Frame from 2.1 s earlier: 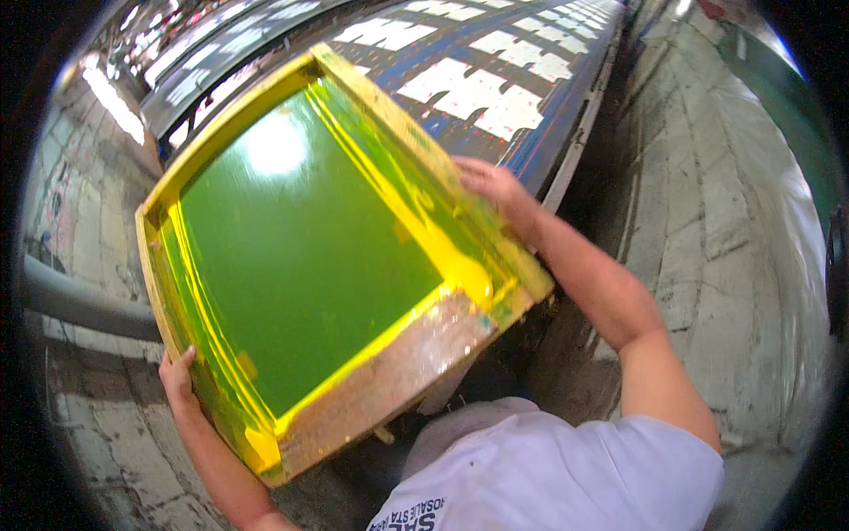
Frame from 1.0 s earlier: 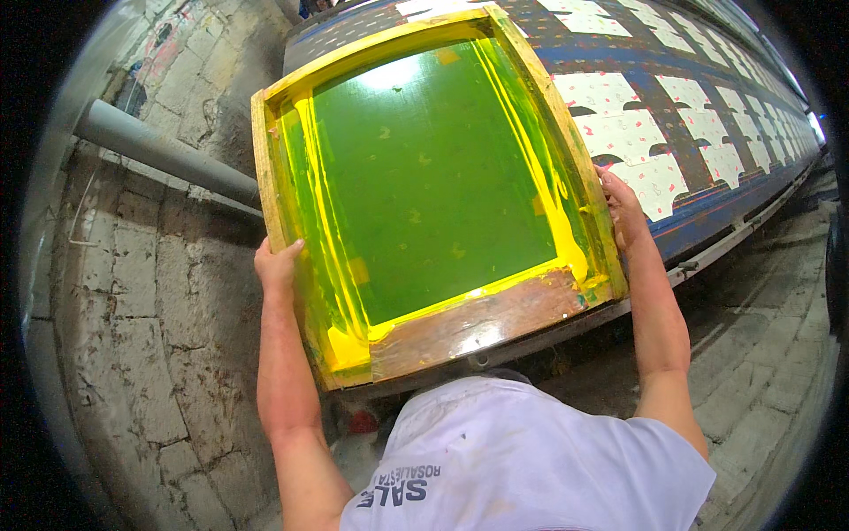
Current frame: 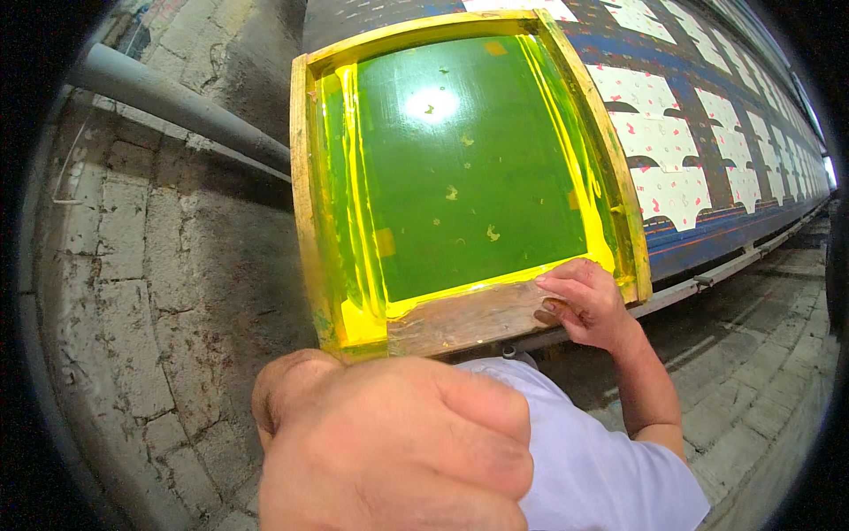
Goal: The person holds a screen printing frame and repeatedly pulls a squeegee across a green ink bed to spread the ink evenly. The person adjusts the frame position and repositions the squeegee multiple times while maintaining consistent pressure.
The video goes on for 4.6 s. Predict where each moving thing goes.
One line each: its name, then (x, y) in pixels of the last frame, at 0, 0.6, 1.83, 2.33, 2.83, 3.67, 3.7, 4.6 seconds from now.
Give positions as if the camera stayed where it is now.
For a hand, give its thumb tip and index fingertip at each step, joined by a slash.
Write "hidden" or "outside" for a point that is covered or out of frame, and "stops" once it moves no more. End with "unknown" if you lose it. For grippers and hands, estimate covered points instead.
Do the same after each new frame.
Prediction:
wooden squeegee: (484, 313) (490, 309) (508, 290) (497, 256) (447, 72) (455, 94) (457, 103) (492, 286)
left hand: outside outside (324, 200)/(317, 198) (327, 202)/(318, 202) (310, 205)/(307, 214) (311, 209)/(294, 204) (312, 207)/(294, 201) (315, 185)/(296, 193)
right hand: (550, 305)/(540, 281) (545, 327)/(534, 304) (524, 310)/(503, 292) (503, 271)/(475, 253) (445, 71)/(424, 66) (457, 89)/(439, 83) (460, 99)/(442, 92) (480, 331)/(481, 303)

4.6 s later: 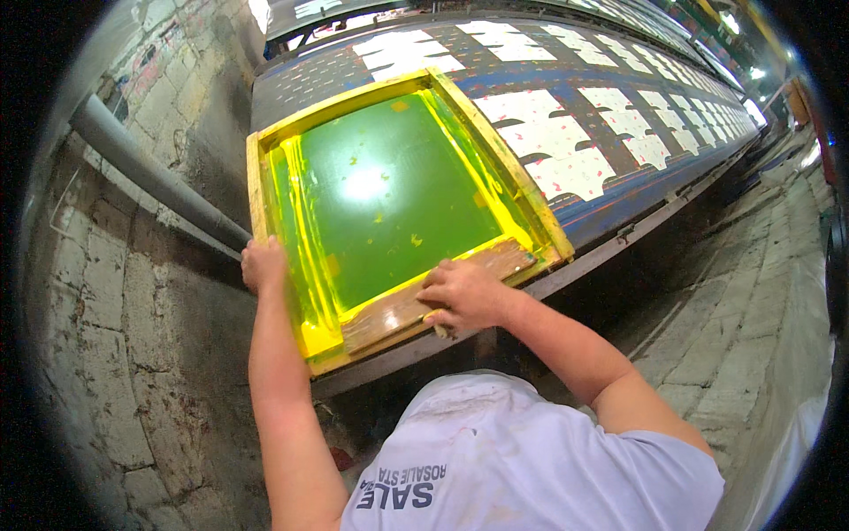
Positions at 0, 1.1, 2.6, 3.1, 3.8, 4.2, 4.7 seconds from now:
wooden screen printing frame with green mesh: (395, 210) (393, 204) (532, 151) (525, 170) stops
wooden squeegee: (438, 295) (464, 391) (464, 391) (612, 216) (614, 209) (608, 213) (528, 115)
left hand: (272, 236)/(257, 247) (272, 262)/(261, 267) (429, 182)/(417, 182) (439, 181)/(426, 189) (441, 168)/(424, 175) stops
right hand: (430, 322)/(425, 298) (532, 208)/(525, 172) (637, 168)/(630, 143) (641, 215)/(628, 195) (626, 211)/(607, 203) (621, 218)/(603, 204) (537, 123)/(517, 114)

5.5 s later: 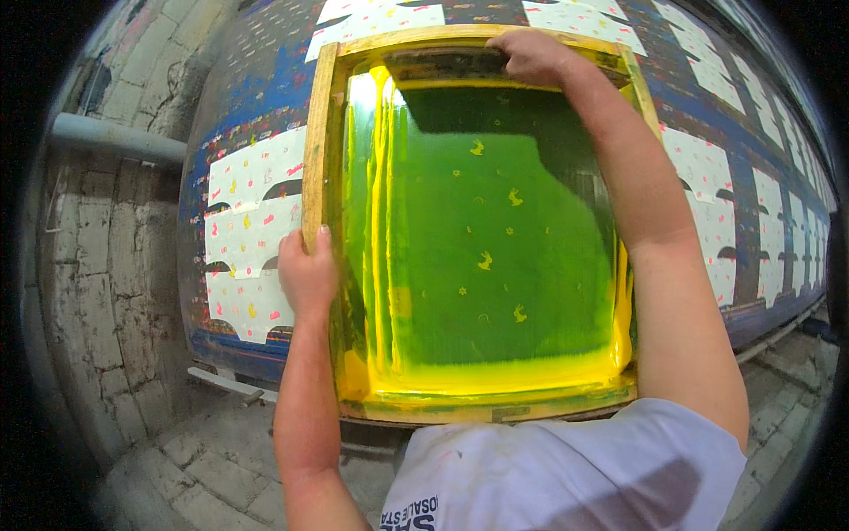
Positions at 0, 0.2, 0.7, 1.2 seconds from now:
wooden screen printing frame with green mesh: (484, 226) (487, 229) (502, 231) (504, 209)
wooden squeegee: (497, 64) (509, 135) (524, 333) (505, 357)
left hand: (321, 227)/(310, 234) (324, 223)/(313, 229) (337, 213)/(315, 214) (330, 211)/(306, 217)
right hand: (514, 62)/(488, 48) (524, 138)/(496, 122) (527, 360)/(506, 341) (497, 417)/(501, 385)

